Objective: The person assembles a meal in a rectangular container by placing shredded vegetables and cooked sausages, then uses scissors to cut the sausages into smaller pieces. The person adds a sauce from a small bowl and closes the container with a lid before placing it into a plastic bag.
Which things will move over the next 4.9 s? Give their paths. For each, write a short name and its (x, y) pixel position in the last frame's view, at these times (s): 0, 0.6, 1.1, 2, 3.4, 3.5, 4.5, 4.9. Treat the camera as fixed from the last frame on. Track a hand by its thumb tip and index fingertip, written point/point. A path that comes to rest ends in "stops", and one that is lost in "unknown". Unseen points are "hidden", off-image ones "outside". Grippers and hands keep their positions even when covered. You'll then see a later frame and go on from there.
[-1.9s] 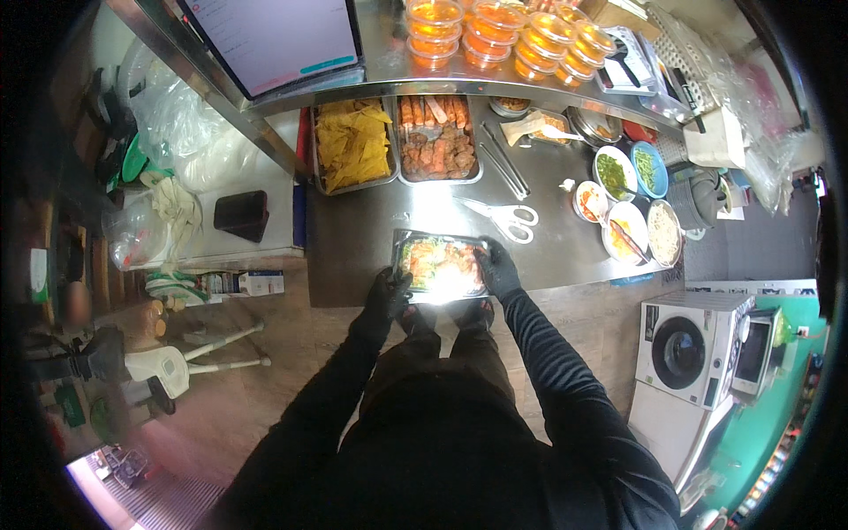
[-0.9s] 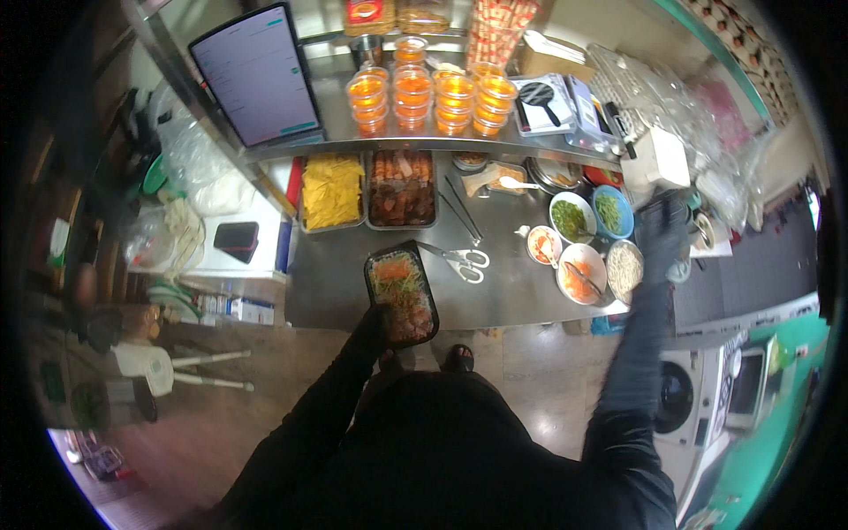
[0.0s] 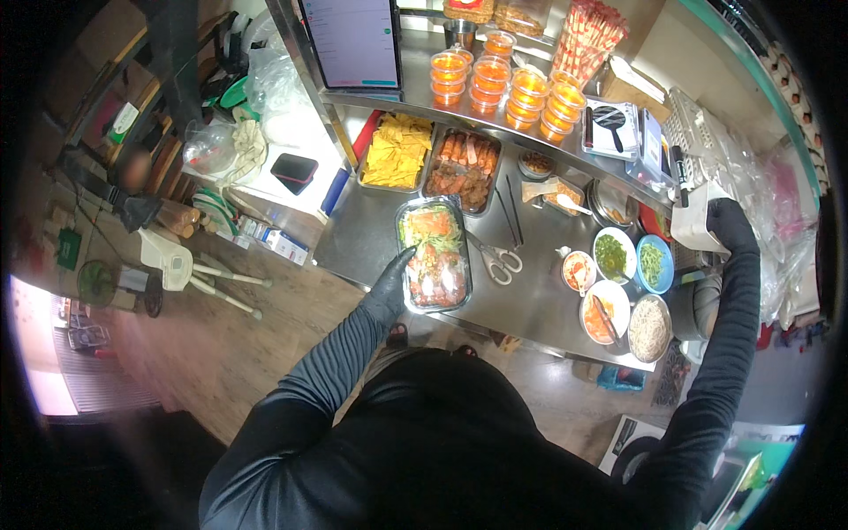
black rectangular meal container with clear lid: (433, 254) (440, 263) (449, 274) (402, 266) (420, 281) (420, 279) (398, 243) (402, 228)
thin rubber band: hidden hidden hidden (455, 283) (444, 294) (439, 293) hidden hidden
left hand: (412, 246)/(433, 246) (420, 264)/(438, 266) (426, 269)/(446, 270) (383, 263)/(409, 259) (396, 283)/(424, 276) (395, 281)/(421, 275) (385, 249)/(403, 245) (386, 233)/(392, 223)
right hand: (710, 221)/(711, 219) (728, 214)/(726, 208) (460, 263)/(454, 250) (491, 266)/(478, 265) (451, 294)/(460, 296) (436, 299)/(447, 299) (610, 137)/(615, 125) (646, 41)/(649, 39)

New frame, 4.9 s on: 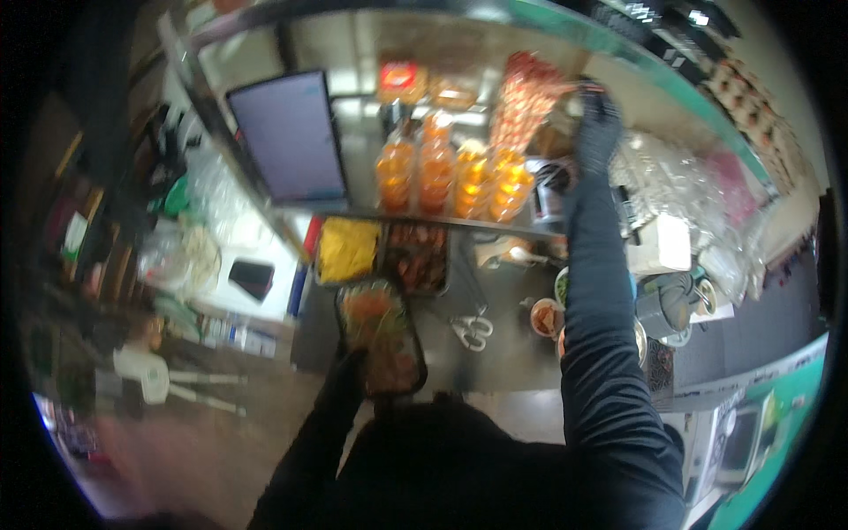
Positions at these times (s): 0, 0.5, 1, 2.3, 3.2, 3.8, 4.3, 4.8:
black rectangular meal container with clear lid: (380, 337) (429, 327) (397, 342) (393, 346) (403, 345) stops
chopsticks in red and white wrapper: (559, 89) (473, 288) (414, 334) (402, 326) (412, 328) stops
white printed paper card: hidden hidden (604, 176) (416, 347) (398, 345) stops
left hand: (367, 348)/(369, 332) (399, 336)/(404, 323) (379, 350)/(377, 340) (397, 348)/(392, 339) (400, 343)/(395, 334) (399, 342)/(402, 330) (391, 340)/(390, 327) (310, 403)/(308, 403)
right hand: (588, 97)/(590, 91) (487, 237)/(479, 232) (587, 201)/(594, 196) (452, 364)/(449, 352) (401, 371)/(397, 351) (406, 362)/(406, 346) (544, 291)/(550, 278) (636, 165)/(641, 165)

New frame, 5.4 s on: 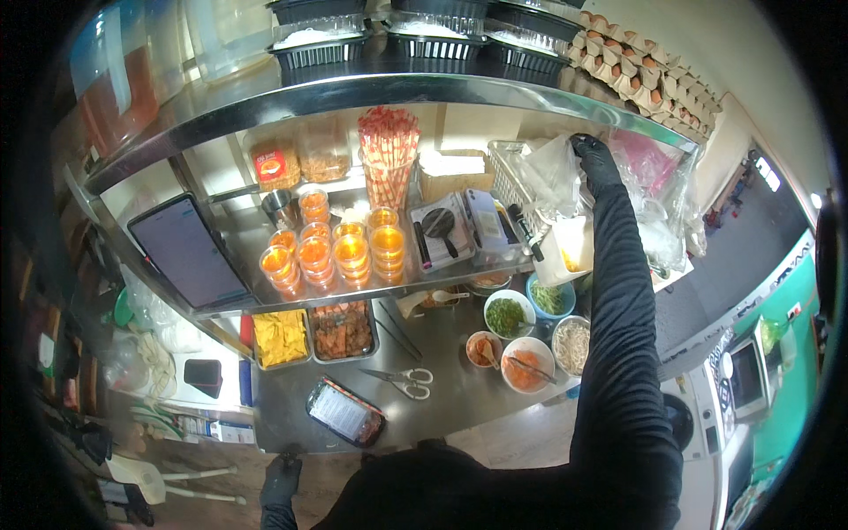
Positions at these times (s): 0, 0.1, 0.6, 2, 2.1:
translucent plastic bag: (554, 176) (601, 181) (428, 321) (361, 430) (358, 430)
left hand: (319, 446)/(316, 438) (318, 444)/(316, 432) (390, 392)/(351, 304) (340, 442)/(333, 425) (337, 445)/(331, 425)
right hand: (619, 160)/(616, 154) (619, 146)/(615, 141) (461, 281)/(421, 260) (381, 434)/(376, 428) (375, 434)/(372, 427)

